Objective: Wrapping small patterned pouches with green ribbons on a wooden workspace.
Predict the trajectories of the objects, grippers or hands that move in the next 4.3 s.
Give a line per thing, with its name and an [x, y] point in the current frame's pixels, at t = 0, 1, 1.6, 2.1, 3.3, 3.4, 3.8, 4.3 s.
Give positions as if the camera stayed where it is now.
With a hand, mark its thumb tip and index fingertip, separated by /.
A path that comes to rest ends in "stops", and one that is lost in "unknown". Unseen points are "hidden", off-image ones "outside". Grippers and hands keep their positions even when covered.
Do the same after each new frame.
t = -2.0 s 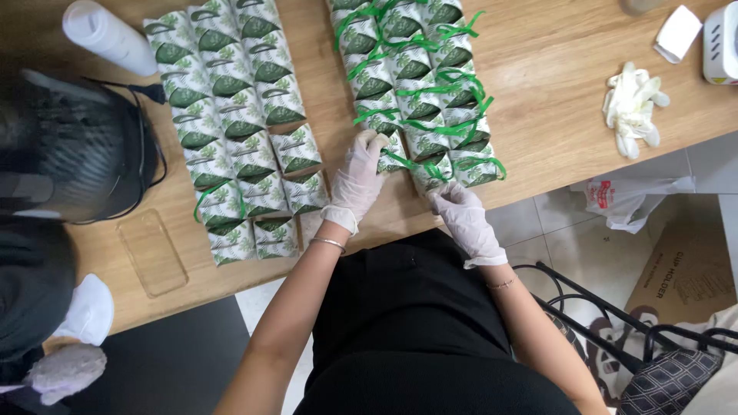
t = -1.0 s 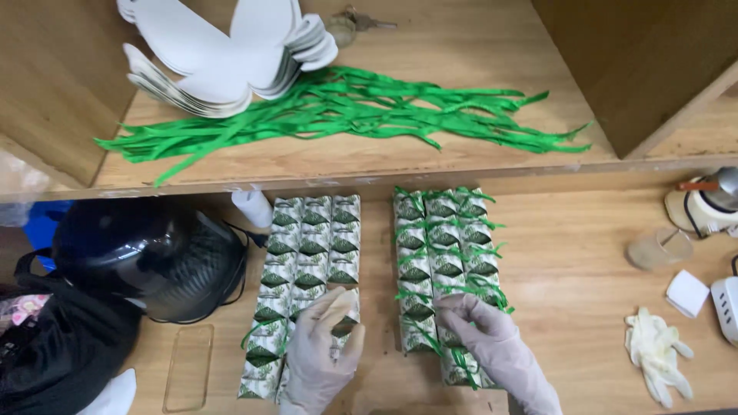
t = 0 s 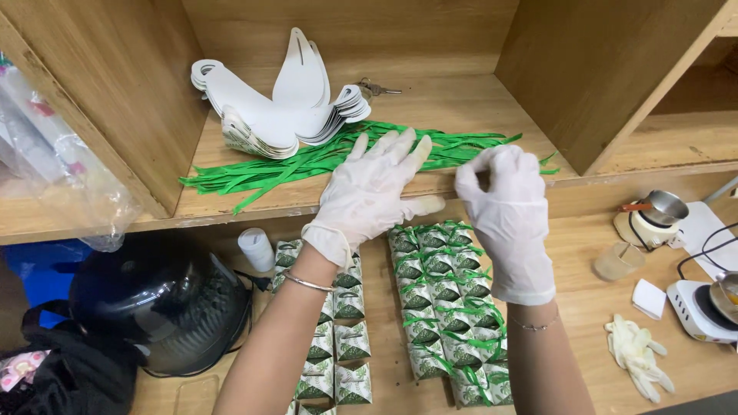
leaf-patterned pouch: [353, 384] [353, 384] [353, 384] [346, 385] [393, 393] [395, 392] [391, 398] [390, 389]
green ribbon: hidden [492, 322] [414, 340] [429, 398] outside outside outside [411, 411]
left hand: [425, 213]/[423, 143] [461, 324]/[427, 262] [413, 355]/[420, 360] [363, 412]/[361, 392] [394, 408]/[395, 398] [390, 404]/[393, 396] [395, 406]/[396, 398] [391, 399]/[384, 396]
right hand: [459, 171]/[475, 172] [526, 313]/[526, 317] [441, 352]/[434, 351] [466, 346]/[454, 346] [416, 395]/[419, 392] [415, 397]/[419, 393] [404, 408]/[408, 397] [403, 402]/[409, 386]

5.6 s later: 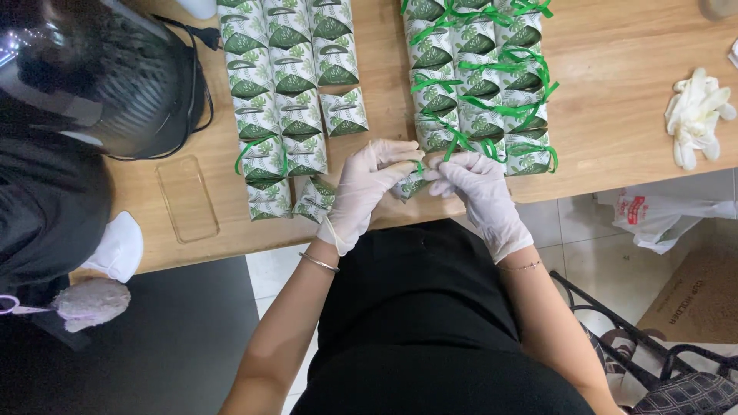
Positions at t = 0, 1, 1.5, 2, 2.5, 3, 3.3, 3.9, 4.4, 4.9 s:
leaf-patterned pouch: [408, 184] [408, 184] [408, 184] [408, 184] [408, 184] [408, 184] [408, 184] [408, 184] [411, 186] [394, 179]
green ribbon: [429, 168] [407, 159] [411, 175] [411, 178] [414, 178] [414, 168] [424, 172] [413, 169] [412, 188] [395, 182]
left hand: [410, 165]/[412, 149] [416, 170]/[419, 147] [410, 170]/[411, 178] [402, 185]/[413, 165] [407, 183]/[403, 174] [418, 171]/[421, 176] [423, 176]/[422, 173] [392, 160]/[395, 162] [349, 175]/[338, 184] [331, 178]/[321, 180]
right hand: [446, 167]/[437, 165] [423, 170]/[423, 173] [414, 183]/[410, 161] [420, 181]/[424, 182] [430, 173]/[432, 159] [426, 182]/[434, 181] [433, 181]/[442, 181] [456, 175]/[463, 182] [477, 202]/[489, 202] [467, 185]/[479, 186]

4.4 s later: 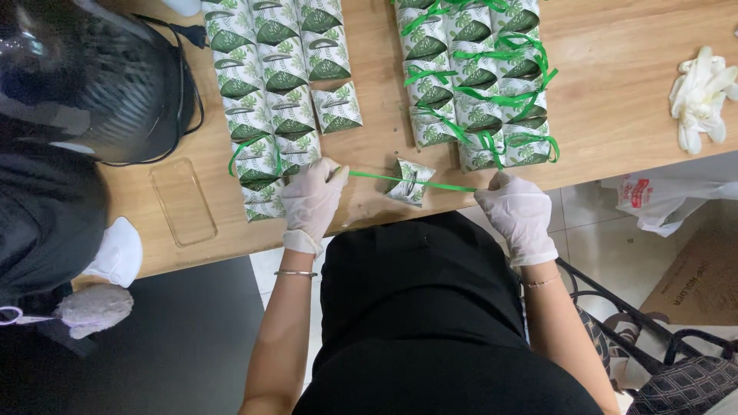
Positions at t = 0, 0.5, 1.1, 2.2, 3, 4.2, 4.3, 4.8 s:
leaf-patterned pouch: [409, 182] [391, 174] [396, 184] stops
green ribbon: [411, 181] [394, 175] [395, 174] [399, 169] [395, 159] [398, 167] [398, 166] [398, 177]
left hand: [346, 170]/[335, 178] [328, 173]/[318, 175] [378, 183]/[378, 153] [387, 175]/[396, 171] [390, 169]/[392, 159] [396, 175]/[388, 148] [396, 178]/[392, 148] [395, 181]/[399, 170]
right hand: [477, 195]/[490, 195] [467, 177]/[480, 178] [420, 184]/[431, 161] [413, 177]/[409, 174] [410, 164]/[404, 159] [409, 156]/[421, 145] [407, 157]/[417, 144] [400, 170]/[409, 153]

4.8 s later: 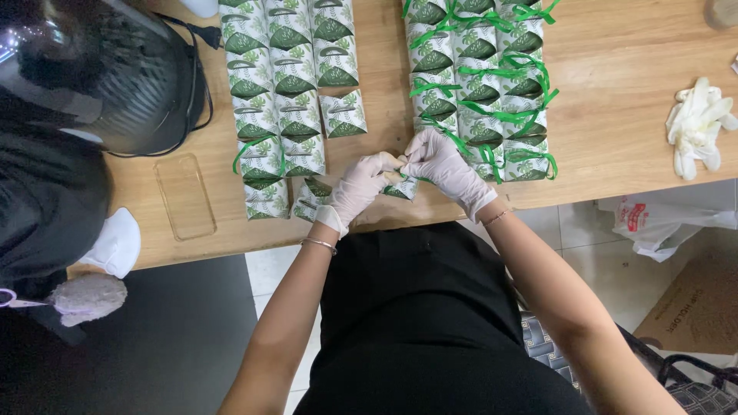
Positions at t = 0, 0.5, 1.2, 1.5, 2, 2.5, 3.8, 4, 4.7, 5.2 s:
leaf-patterned pouch: [401, 184] [401, 184] [402, 183] [400, 175] [398, 176] [399, 173] [416, 179] [434, 170] [452, 175] [452, 175]
green ribbon: [401, 174] [396, 179] [397, 171] [397, 168] [399, 173] [400, 170] [418, 176] [435, 165] [454, 171] [454, 171]
left hand: [398, 178]/[403, 167] [397, 168]/[397, 169] [395, 170]/[391, 165] [389, 162]/[392, 165] [394, 167]/[397, 170] [389, 164]/[391, 169] [403, 209]/[401, 158] [422, 197]/[412, 156] [439, 193]/[398, 166] [427, 205]/[398, 164]
right hand: [404, 168]/[413, 151] [402, 175]/[404, 165] [411, 168]/[409, 161] [421, 162]/[428, 158] [402, 179]/[407, 173] [409, 173]/[414, 170] [425, 203]/[430, 174] [448, 192]/[451, 180] [481, 181]/[485, 174] [526, 114]/[520, 100]

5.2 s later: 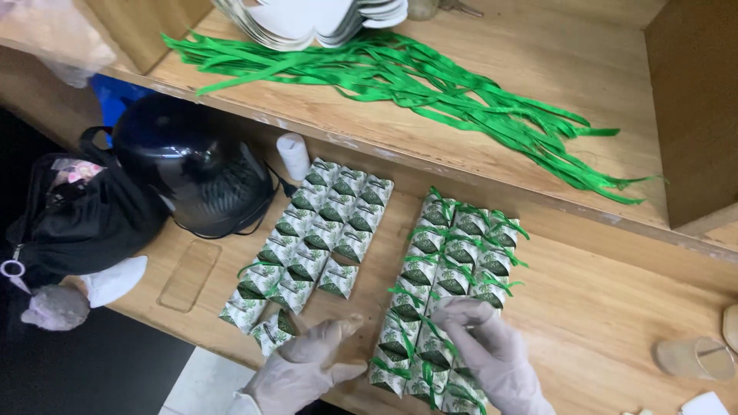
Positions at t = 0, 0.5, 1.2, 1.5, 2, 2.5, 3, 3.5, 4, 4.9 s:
leaf-patterned pouch: [338, 278] [338, 278] [338, 278] [338, 278] [338, 278] [338, 278] [338, 278] [338, 278] [347, 272] [369, 309]
green ribbon: hidden hidden [443, 53] [556, 75] [417, 295] [344, 319] [353, 301] [362, 322] [338, 315] [349, 333]
left hand: [355, 369]/[348, 324] [370, 154]/[361, 49] [383, 82]/[398, 52] [406, 113]/[411, 73] [371, 297]/[380, 252] [315, 308]/[324, 300] [292, 286]/[296, 290] [317, 327]/[308, 324] [344, 276]/[350, 263] [363, 313]/[366, 310]
right hand: [443, 331]/[442, 320] [433, 129]/[443, 91] [435, 43]/[438, 30] [675, 74]/[677, 73] [416, 291]/[432, 280] [364, 344]/[368, 330] [421, 319]/[419, 326] [435, 318]/[432, 312] [396, 336]/[403, 321] [371, 317]/[373, 314]

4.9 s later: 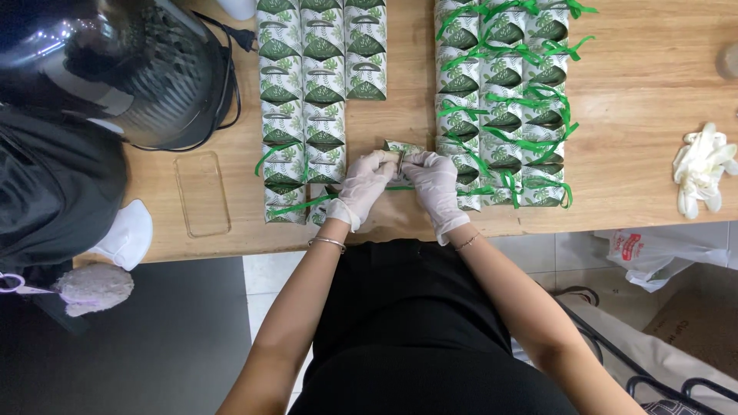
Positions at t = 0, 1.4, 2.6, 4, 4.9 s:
green ribbon: [386, 189] [388, 156] [404, 163] [407, 140] [392, 158]
left hand: [395, 165]/[395, 160] [361, 134]/[362, 136] [371, 141]/[369, 126] [417, 158]/[386, 98] [399, 160]/[392, 135]
right hand: [403, 165]/[403, 161] [399, 183]/[419, 173] [468, 174]/[453, 161] [434, 156]/[426, 154] [417, 161]/[402, 143]

